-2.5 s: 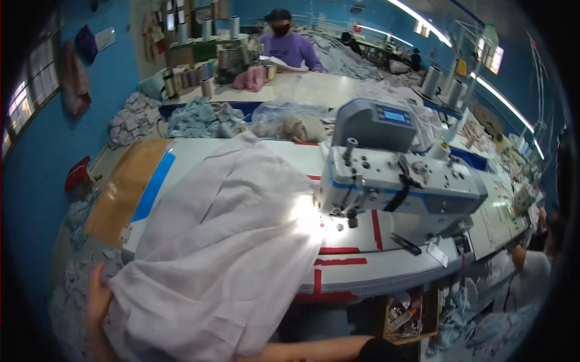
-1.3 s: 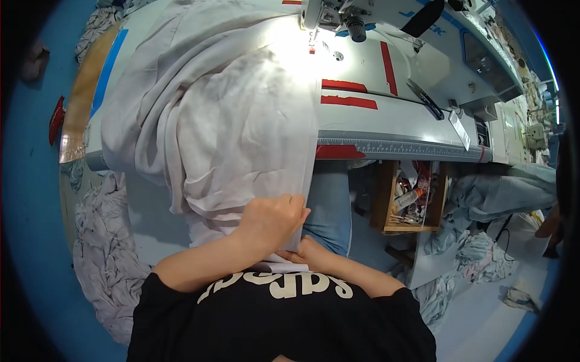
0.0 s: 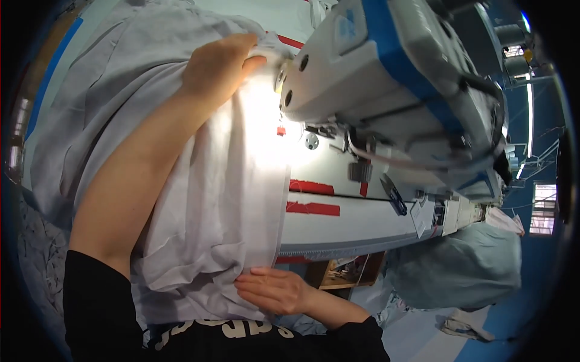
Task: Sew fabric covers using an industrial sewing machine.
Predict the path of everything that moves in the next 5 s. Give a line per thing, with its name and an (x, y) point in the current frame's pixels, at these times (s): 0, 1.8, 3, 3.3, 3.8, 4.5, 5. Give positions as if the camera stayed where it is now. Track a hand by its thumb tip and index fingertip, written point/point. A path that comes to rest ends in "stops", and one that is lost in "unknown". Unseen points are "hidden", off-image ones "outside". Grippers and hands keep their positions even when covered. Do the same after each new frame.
pale lilac fabric cover: (204, 172) (189, 130) (161, 178) (206, 237) (197, 217) (177, 211) (180, 202)
left hand: (261, 59)/(247, 52) (162, 129)/(134, 93) (126, 71)/(118, 49) (141, 176)/(128, 151) (123, 127)/(123, 99) (259, 278)/(252, 286) (273, 285)/(265, 287)
right hand: (254, 294)/(242, 289) (261, 209)/(253, 208) (179, 314)/(165, 296) (272, 343)/(236, 317) (247, 316)/(241, 307) (250, 316)/(261, 308) (287, 301)/(277, 295)

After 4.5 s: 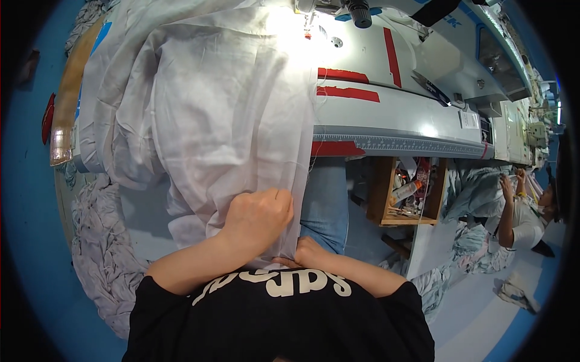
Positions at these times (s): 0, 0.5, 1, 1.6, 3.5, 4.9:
pale lilac fabric cover: (213, 122) (217, 111) (241, 87) (251, 61) (215, 90) (212, 108)
left hand: (287, 203)/(276, 210) (302, 217)/(292, 217) (284, 9)/(273, 3) outside (198, 81)/(195, 49) (301, 201)/(289, 207)
right hand: (271, 261)/(287, 256) (316, 247)/(306, 236) (309, 203)/(298, 199) (313, 169)/(301, 165) (253, 190)/(239, 149) (285, 243)/(290, 249)

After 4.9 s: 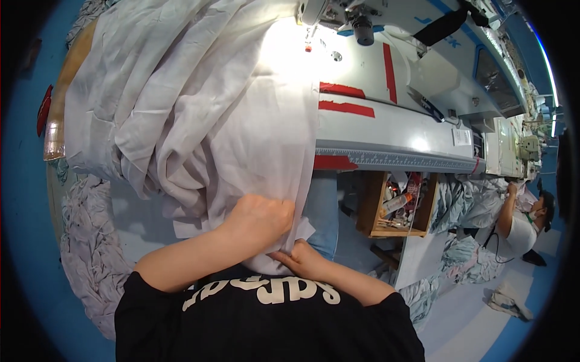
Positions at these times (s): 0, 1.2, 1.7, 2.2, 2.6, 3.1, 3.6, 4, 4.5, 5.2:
pale lilac fabric cover: (204, 118) (249, 79) (224, 81) (226, 82) (227, 106) (214, 111) (218, 104) (222, 93) (260, 78) (259, 64)
left hand: (287, 214)/(276, 220) outside (283, 1)/outside (178, 27)/(169, 25) (180, 29)/(170, 24) (296, 210)/(284, 214) (296, 214)/(291, 213) (314, 183)/(307, 176) (292, 7)/(279, 4) outside
right hand: (270, 254)/(275, 260) (306, 176)/(294, 170) (312, 143)/(299, 138) (346, 132)/(329, 97) (274, 235)/(260, 220) (270, 244)/(268, 246) (276, 246)/(274, 244) (308, 210)/(296, 199) (308, 199)/(301, 193) (320, 136)/(308, 132)

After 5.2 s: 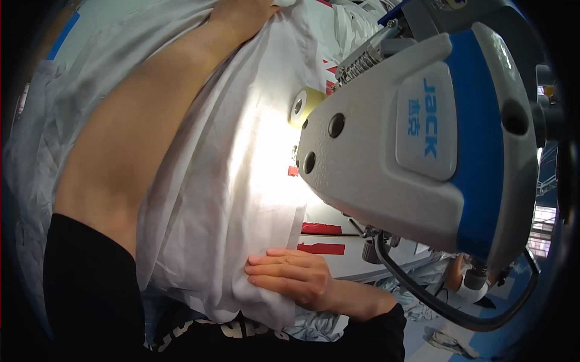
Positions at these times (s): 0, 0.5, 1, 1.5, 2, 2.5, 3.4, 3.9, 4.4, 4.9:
pale lilac fabric cover: (199, 167) (186, 183) (145, 189) (145, 143) (148, 144) (149, 135) (146, 127) (144, 122) (138, 170) (167, 272)
left hand: (273, 10)/(266, 6) outside (120, 149)/(102, 121) (245, 232)/(264, 186) (252, 235)/(266, 220) (263, 243)/(282, 229) (265, 191)/(286, 170) (256, 183)/(278, 161) (126, 155)/(114, 134) (231, 272)/(277, 216)
right hand: (265, 285)/(251, 277) (267, 263)/(255, 256) (283, 245)/(269, 241) (284, 238)/(273, 228) (289, 237)/(293, 234) (295, 243)/(299, 240) (300, 214)/(302, 207) (299, 221)/(303, 216) (225, 329)/(218, 292) (249, 355)/(228, 331)

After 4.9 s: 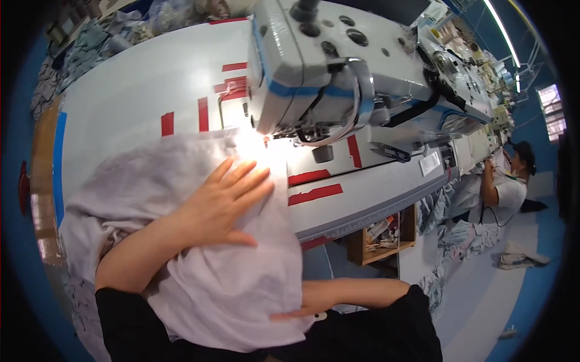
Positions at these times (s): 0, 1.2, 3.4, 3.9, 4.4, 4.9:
pale lilac fabric cover: (204, 253) (206, 220) (182, 232) (182, 211) (168, 303) (198, 245)
left hand: (253, 240)/(269, 184) (244, 163)/(258, 151) (130, 142)/(116, 122) (150, 267)/(141, 257) (150, 338)/(114, 309) (115, 161)/(116, 154)
right hand: (288, 312)/(267, 296) (331, 145)/(336, 129) (181, 313)/(170, 295) (351, 88)/(347, 43) (219, 310)/(200, 293) (264, 316)/(253, 306)

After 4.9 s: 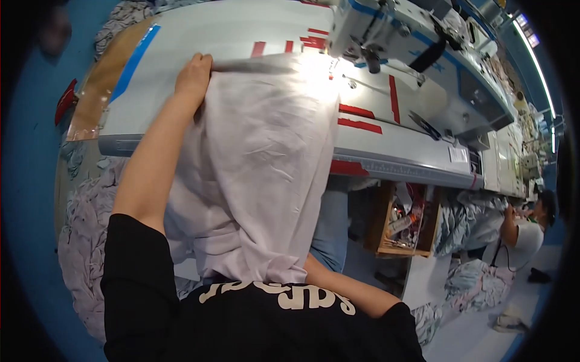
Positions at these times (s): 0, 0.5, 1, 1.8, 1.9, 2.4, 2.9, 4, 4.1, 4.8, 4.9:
pale lilac fabric cover: (254, 163) (255, 171) (267, 167) (291, 118) (289, 115) (291, 110) (290, 102) (278, 113) (272, 112) (265, 132) (262, 132)
left hand: (212, 68)/(216, 63) (299, 223)/(288, 225) (312, 233)/(302, 232) (310, 46)/(302, 45) (308, 42)/(300, 42) (312, 30)/(300, 28) (317, 31)/(311, 27) (251, 33)/(242, 32) (258, 33)/(248, 31) (308, 185)/(302, 184) (314, 210)/(306, 211)
right hand: (277, 274)/(271, 260) (289, 273)/(279, 262) (320, 264)/(310, 254) (319, 209)/(311, 204) (321, 206)/(312, 201) (332, 177)/(323, 175) (331, 156)/(325, 155) (344, 140)/(331, 137) (259, 189)/(265, 187) (294, 245)/(289, 244) (291, 248)/(289, 249)

